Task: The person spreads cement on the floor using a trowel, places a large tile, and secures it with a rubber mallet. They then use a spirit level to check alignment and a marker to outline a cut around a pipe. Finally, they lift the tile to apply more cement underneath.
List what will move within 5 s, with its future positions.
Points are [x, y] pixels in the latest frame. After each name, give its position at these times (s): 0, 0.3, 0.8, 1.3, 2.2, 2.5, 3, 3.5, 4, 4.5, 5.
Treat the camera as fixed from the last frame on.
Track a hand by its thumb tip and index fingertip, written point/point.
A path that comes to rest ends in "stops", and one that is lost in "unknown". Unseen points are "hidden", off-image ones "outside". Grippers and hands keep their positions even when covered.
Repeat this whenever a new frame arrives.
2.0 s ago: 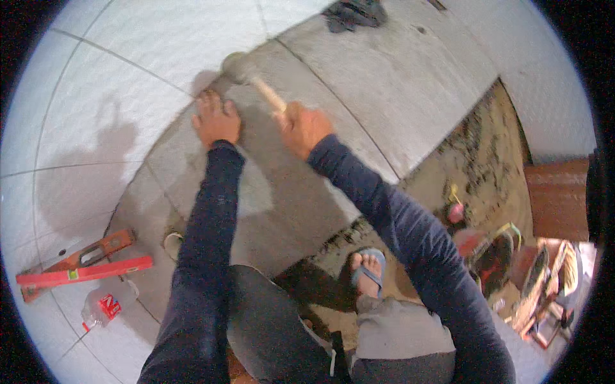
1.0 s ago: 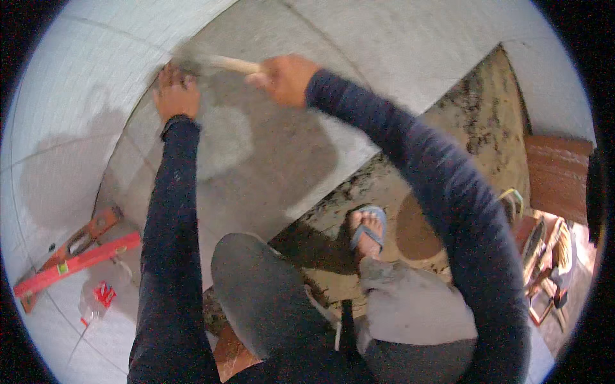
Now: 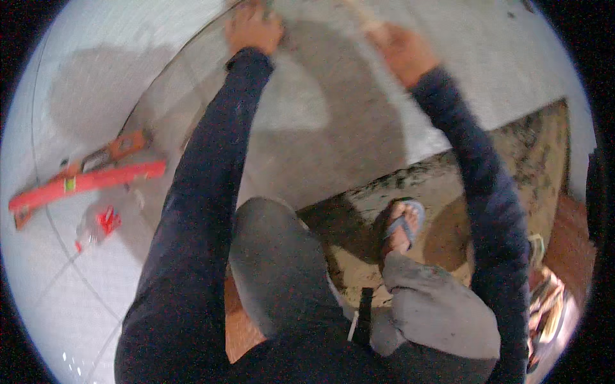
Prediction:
rubber mallet with wooden handle: [361, 13] [386, 46] outside outside outside outside [349, 93] [390, 115] outside outside [324, 16]
left hand: [273, 16]/[260, 4] [263, 3]/outside [255, 10]/outside [256, 10]/outside [277, 8]/outside [276, 7]/outside [267, 10]/outside [270, 11]/outside [244, 24]/[226, 10] stops
right hand: [359, 33]/[370, 35] [389, 57]/[396, 74] [341, 30]/[360, 38] [348, 17]/[364, 31] [357, 14]/[370, 25] [347, 3]/[362, 14] [368, 133]/[377, 138] [405, 152]/[414, 157] [328, 9]/[344, 24] [328, 3]/[345, 13] [347, 52]/[364, 62]

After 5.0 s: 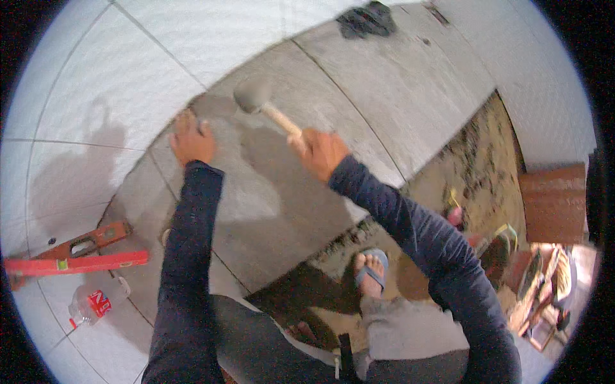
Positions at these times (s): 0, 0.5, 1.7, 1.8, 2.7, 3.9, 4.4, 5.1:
rubber mallet with wooden handle: [271, 111] [349, 219] [397, 252] [400, 252] [371, 217] [273, 68] [337, 125] [439, 186]
left hand: [205, 122]/[189, 109] [189, 127]/[174, 116] [346, 166]/[357, 144] [377, 172]/[389, 151] [192, 110]/[182, 102] [198, 118]/[191, 107] [275, 77]/[272, 60] [263, 101]/[245, 82]
right hand: [293, 140]/[308, 145] [369, 242]/[380, 235] [403, 274]/[410, 270] [403, 273]/[409, 269] [387, 245]/[389, 232] [296, 94]/[307, 97] [350, 160]/[353, 170] [444, 132]/[460, 119]

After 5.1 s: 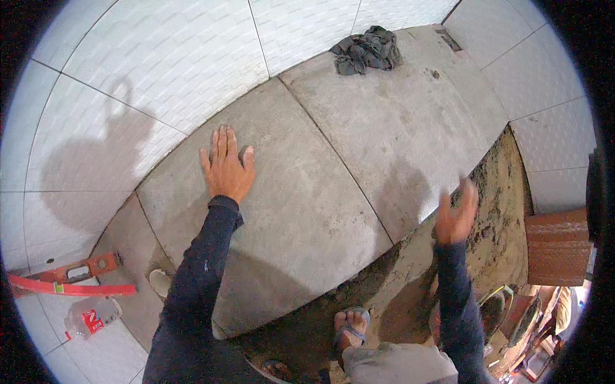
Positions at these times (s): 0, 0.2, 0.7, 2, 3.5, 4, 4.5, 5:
rubber mallet with wooden handle: [433, 260] [452, 269] [452, 269] [452, 269] [452, 269] [452, 269] [453, 249] [321, 175]
dark gray rag: [366, 51] [366, 51] [313, 124] [433, 62] [441, 127] stops
right hand: [451, 192]/[471, 176] [401, 49]/[420, 42] [306, 98]/[313, 95] [434, 75]/[442, 78] [414, 241]/[415, 237] [381, 257]/[395, 243] [446, 263]/[455, 260] [364, 179]/[338, 164]

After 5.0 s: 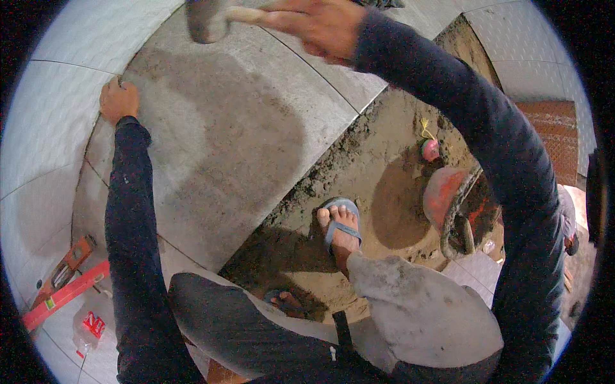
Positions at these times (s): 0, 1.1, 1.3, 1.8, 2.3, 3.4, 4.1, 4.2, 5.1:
rubber mallet with wooden handle: [235, 14] [211, 64] [182, 53] [172, 51] [362, 131] [382, 190] [388, 195] [390, 204] [442, 192]
left hand: [126, 81]/[119, 75] [132, 109]/[110, 106] [133, 108]/[111, 106] [133, 120]/[111, 117] [133, 122]/[120, 114] [257, 115]/[247, 84] [340, 140]/[354, 100] [335, 141]/[352, 99] [326, 139]/[345, 94]
right hand: [296, 39]/[262, 29] [254, 113]/[257, 91] [201, 70]/[215, 63] [193, 71]/[205, 66] [370, 159]/[370, 163] [389, 213]/[396, 212] [395, 197]/[410, 186] [394, 182]/[412, 158] [452, 200]/[460, 191]

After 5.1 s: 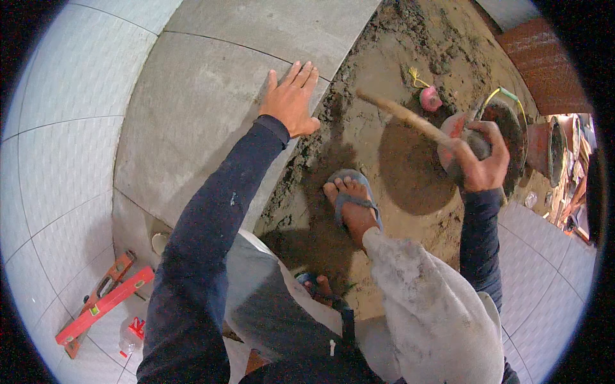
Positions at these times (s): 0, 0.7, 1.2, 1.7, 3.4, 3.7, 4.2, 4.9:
rubber mallet with wooden handle: [437, 135] [429, 159] [417, 182] stops
cement trowel: hidden hidden hidden [523, 171] [352, 134] [420, 147] [498, 170] hidden
left hand: [310, 116]/[313, 70] [249, 92]/[235, 68] [137, 136]/[121, 138] [143, 128]/[129, 124] [140, 130]/[128, 126] [182, 162]/[168, 149] [177, 262]/[169, 259] [209, 287]/[207, 278]
right hand: [450, 141]/[459, 129] [449, 157]/[454, 131] [455, 145]/[461, 134] [524, 195]/[529, 196] [346, 157]/[339, 173] [432, 175]/[426, 174] [379, 189]/[381, 171] [499, 108]/[498, 89]

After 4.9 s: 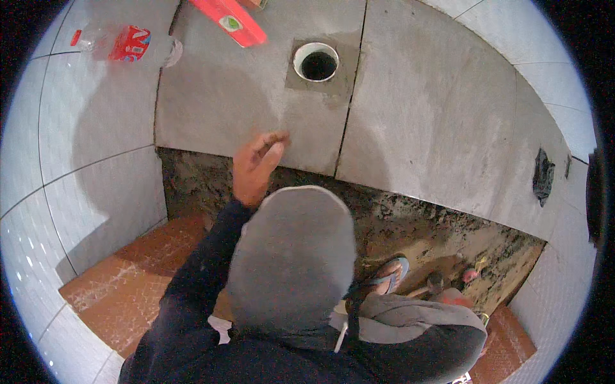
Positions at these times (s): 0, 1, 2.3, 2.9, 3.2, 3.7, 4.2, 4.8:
pair of red and orange spirit levels: [229, 17] [229, 17] [229, 17] [229, 17] [229, 17] outside hidden [489, 69]
left hand: [283, 152]/[289, 141] [197, 272]/[213, 255] [212, 340]/[285, 340] [228, 328]/[289, 321] outside outside unknown
right hand: [485, 319]/[493, 314] [417, 203]/[429, 190] [435, 307]/[452, 281] [443, 298]/[452, 272] [437, 312]/[452, 285] [415, 330]/[437, 305] [413, 368]/[434, 347] [497, 363]/[509, 339]

